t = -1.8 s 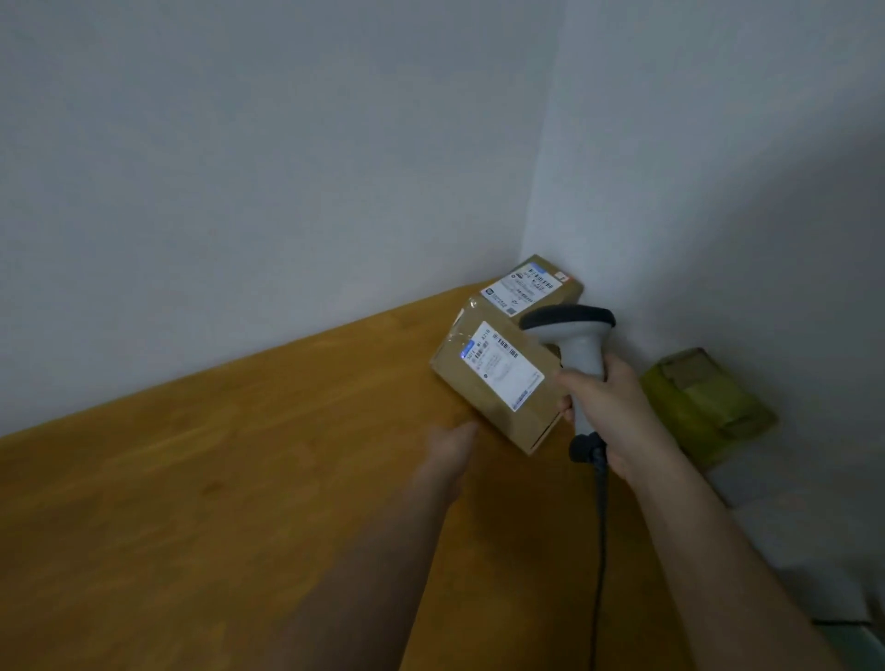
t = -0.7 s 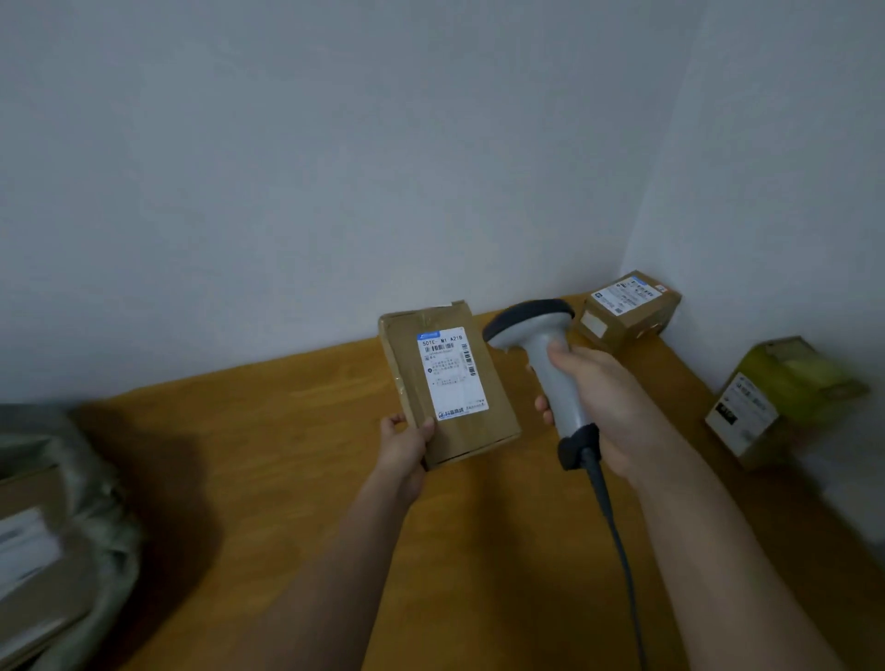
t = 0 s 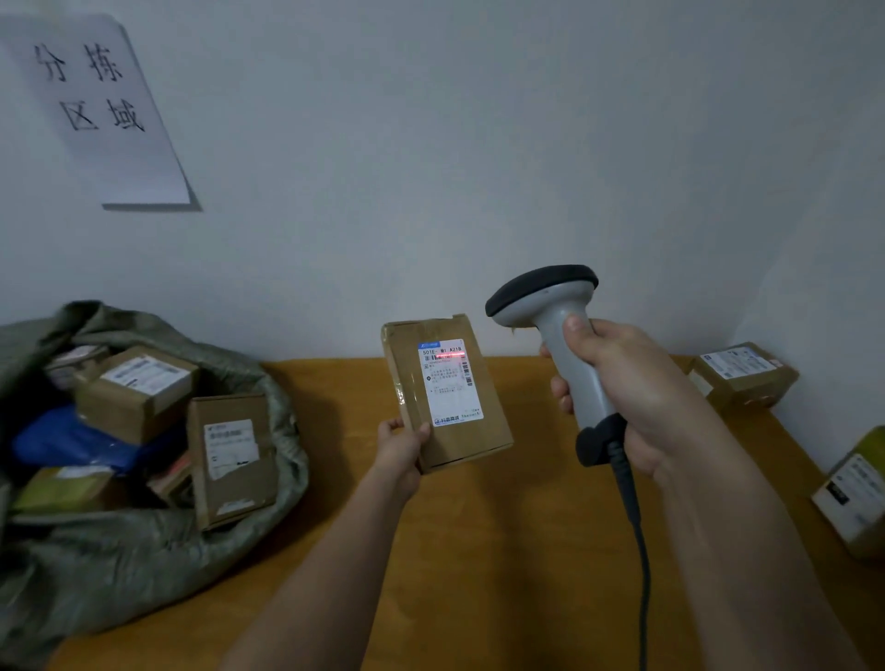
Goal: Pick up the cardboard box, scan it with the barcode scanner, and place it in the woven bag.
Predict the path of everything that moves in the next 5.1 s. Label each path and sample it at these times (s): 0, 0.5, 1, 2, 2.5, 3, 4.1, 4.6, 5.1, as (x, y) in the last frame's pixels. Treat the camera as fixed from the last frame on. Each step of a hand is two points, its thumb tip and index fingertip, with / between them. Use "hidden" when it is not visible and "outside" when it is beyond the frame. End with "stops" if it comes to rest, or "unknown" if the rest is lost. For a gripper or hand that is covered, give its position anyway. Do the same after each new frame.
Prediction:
gray corded barcode scanner: (564, 329) (465, 336) (338, 391) (151, 465) (299, 435) (575, 411) outside (771, 405) (464, 391)
flat cardboard box with white label: (447, 390) (369, 405) (238, 409) (59, 497) (28, 521) hidden hidden hidden (57, 541)
cardboard box with yellow-green tape: (856, 495) (856, 495) (856, 495) (856, 495) (856, 495) (856, 495) (841, 475) (666, 461) (383, 433)
green woven bag: (138, 477) (138, 477) (138, 477) (81, 477) (164, 484) stops
left hand: (431, 429)/(411, 421) (350, 451)/(333, 443) (241, 466)/(258, 439) outside (171, 510)/(80, 493) (451, 439)/(432, 412) (843, 476)/(834, 431) (674, 464)/(644, 402) (371, 449)/(335, 412)
right hand: (562, 312)/(539, 342) (462, 322)/(445, 352) (285, 403)/(330, 392) (110, 500)/(158, 462) (267, 453)/(293, 436) (542, 422)/(565, 410) outside (742, 399)/(753, 399) (465, 379)/(452, 407)

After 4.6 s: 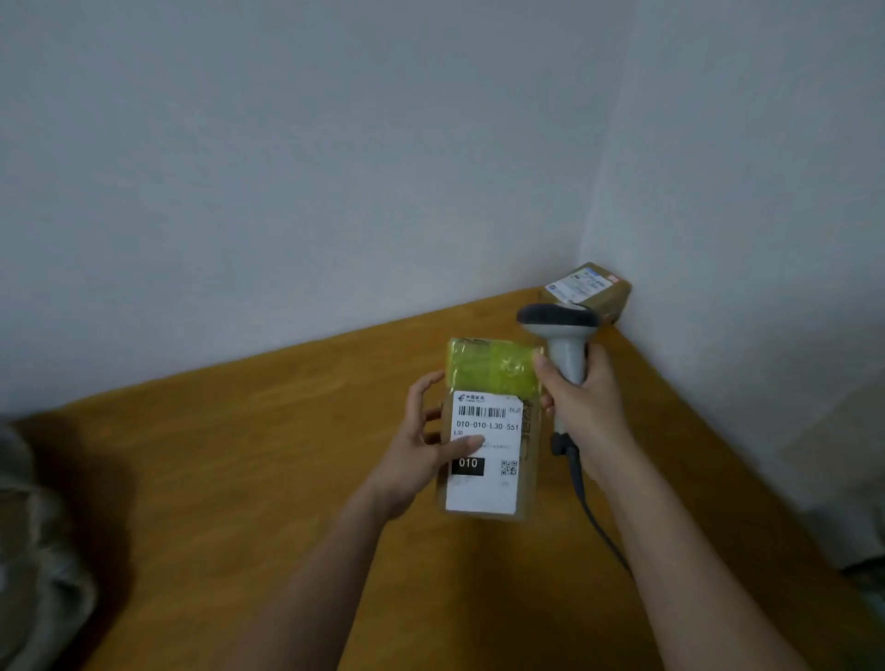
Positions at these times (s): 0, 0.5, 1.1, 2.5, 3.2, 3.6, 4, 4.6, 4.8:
gray corded barcode scanner: (566, 351) (92, 481) outside outside outside outside (532, 325) (640, 335) (644, 341)
cardboard box with yellow-green tape: (491, 429) (64, 539) (13, 530) outside outside outside stops
cardboard box with red sticker: (588, 292) (588, 292) (588, 292) (588, 292) (588, 292) (588, 292) (588, 292) (576, 301) (567, 309)
green woven bag: (39, 553) (39, 553) (39, 553) outside outside outside stops
left hand: (481, 445)/(448, 376) (77, 553)/(27, 508) (12, 550)/outside outside outside outside (395, 365)/(403, 360) (584, 318)/(538, 276) (570, 327)/(521, 286)
right hand: (537, 353)/(550, 347) (77, 467)/(88, 507) outside outside outside outside (501, 331)/(530, 317) (615, 341)/(637, 333) (617, 345)/(638, 339)

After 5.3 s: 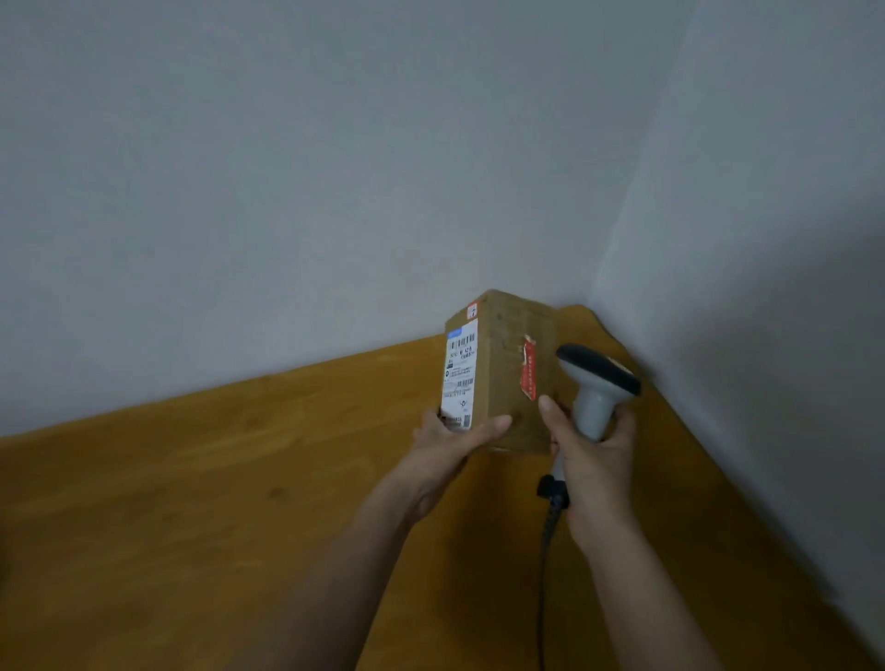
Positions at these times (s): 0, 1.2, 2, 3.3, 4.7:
gray corded barcode scanner: (593, 401) hidden hidden outside outside
cardboard box with red sticker: (498, 371) outside outside outside outside
left hand: (511, 421)/(464, 402) outside outside outside outside

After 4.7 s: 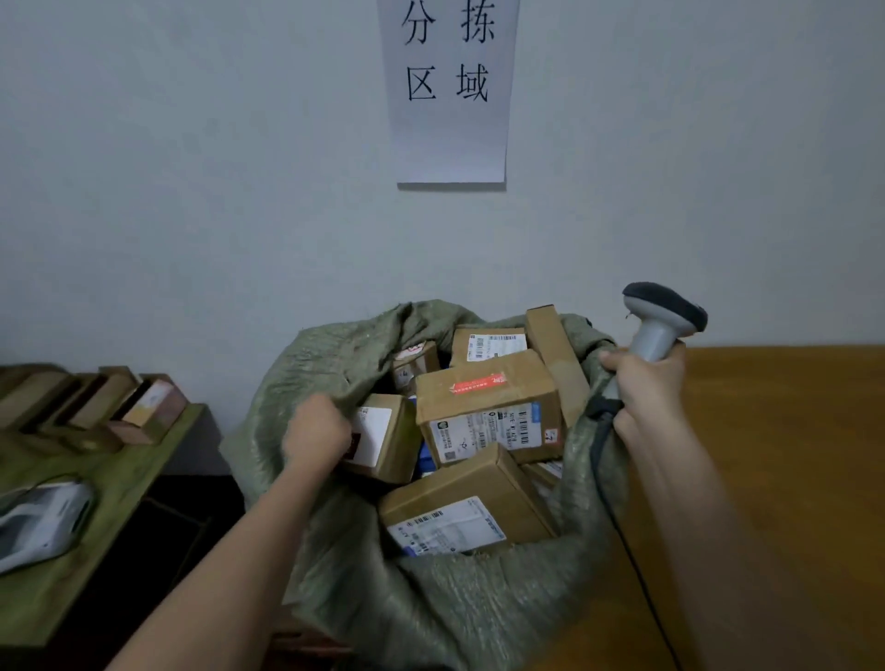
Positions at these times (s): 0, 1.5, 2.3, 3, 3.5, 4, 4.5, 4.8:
gray corded barcode scanner: (654, 332) (554, 253) (619, 252) (732, 251) (728, 333) outside outside outside
green woven bag: (422, 484) (396, 445) (406, 431) (404, 415) (403, 440) (406, 426) stops
left hand: (336, 413)/(331, 415) (241, 276)/(255, 278) (389, 353)/(333, 372) (257, 227)/(305, 213) (493, 322)/(492, 305) (632, 387)/(615, 375) (797, 423)/(784, 414) (855, 433)/(854, 436)
right hand: (604, 351)/(643, 334) (512, 275)/(511, 277) (556, 255)/(604, 264) (658, 268)/(693, 263) (676, 347)/(686, 348) (876, 413)/outside outside outside

